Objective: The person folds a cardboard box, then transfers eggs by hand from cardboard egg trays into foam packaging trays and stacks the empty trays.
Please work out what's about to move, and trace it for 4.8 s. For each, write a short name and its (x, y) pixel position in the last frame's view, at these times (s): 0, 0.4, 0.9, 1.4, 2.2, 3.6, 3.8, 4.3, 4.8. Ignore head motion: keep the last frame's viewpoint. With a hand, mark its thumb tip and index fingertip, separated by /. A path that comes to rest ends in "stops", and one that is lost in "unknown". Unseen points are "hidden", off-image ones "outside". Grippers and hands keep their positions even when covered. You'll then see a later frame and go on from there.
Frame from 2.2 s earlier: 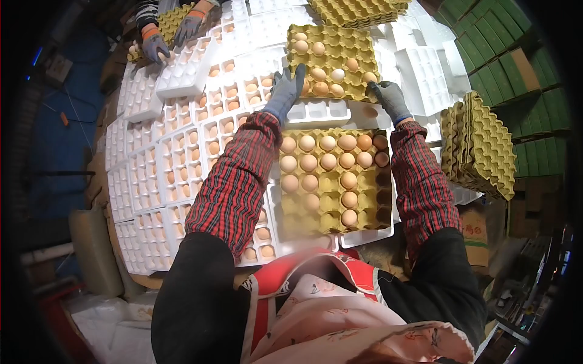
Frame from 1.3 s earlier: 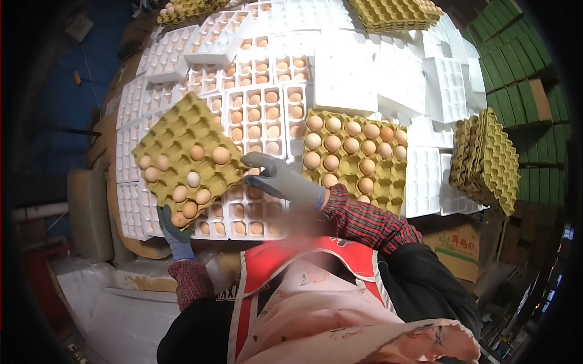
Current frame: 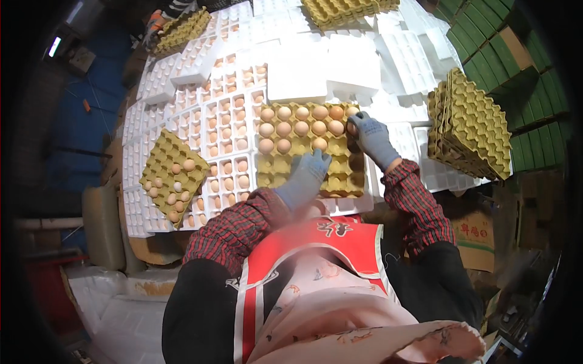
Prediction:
white foam egg tray: (297, 68) (297, 68) (297, 68) (297, 68) (297, 68) (297, 68) (297, 68) (288, 65) (203, 95)
handful of brown eggs: hidden (318, 134) (326, 109) hidden hidden hidden hidden hidden hidden
handful of brown eggs: (353, 120) (374, 105) (349, 92) hidden hidden hidden hidden hidden hidden
handful of brown eggs: hidden hidden hidden (283, 138) (295, 117) (294, 60) hidden hidden hidden
handful of brown eggs: hidden hidden hidden (319, 137) (348, 121) (311, 61) (312, 61) hidden hidden
left hand: (317, 175)/(322, 158) (327, 138)/(329, 127) (325, 113)/(318, 103) (282, 74)/(277, 66) (303, 123)/(301, 110) (292, 61)/(290, 53) (286, 42)/(282, 37) (280, 78)/(268, 72) (203, 119)/(191, 118)
right hand: (353, 128)/(353, 125) (368, 110)/(367, 99) (347, 98)/(344, 87) (289, 71)/(287, 62) (339, 122)/(339, 115) (311, 55)/(306, 52) (291, 41)/(292, 34) (310, 80)/(316, 74) (307, 89)/(308, 81)

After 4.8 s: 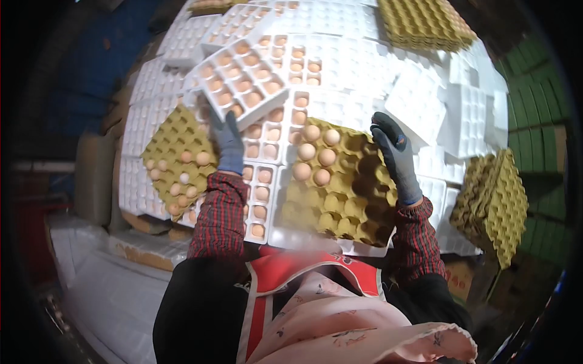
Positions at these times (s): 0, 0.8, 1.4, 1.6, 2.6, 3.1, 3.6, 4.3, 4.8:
yellow cardboard egg tray: (341, 182) (341, 182) (341, 182) (341, 182) (341, 182) (341, 182) (341, 182) (347, 182) (518, 203)
white foam egg tray: (240, 82) (222, 91) stops
empty white foam egg tray: (414, 107) (414, 107) (414, 107) (414, 107) (414, 107) (414, 107) (357, 64) (293, 78) (293, 78)
handful of brown eggs: (304, 162) (304, 162) (300, 137) (299, 130) hidden hidden hidden hidden hidden
handful of brown eggs: (324, 167) (324, 168) (353, 143) (362, 136) hidden hidden hidden hidden hidden
left hand: (233, 113)/(217, 105) (299, 184)/(305, 160) (308, 162)/(312, 144) (298, 140)/(302, 117) (322, 52)/(322, 44) (347, 57)/(345, 44) (268, 109)/(269, 83) (300, 190)/(297, 173) (336, 229)/(339, 206)
right hand: (376, 131)/(378, 117) (332, 197)/(336, 178) (327, 159)/(327, 149) (356, 142)/(356, 129) (325, 63)/(324, 54) (407, 114)/(417, 105) (384, 94)/(381, 83) (397, 208)/(401, 204) (521, 250)/(525, 243)

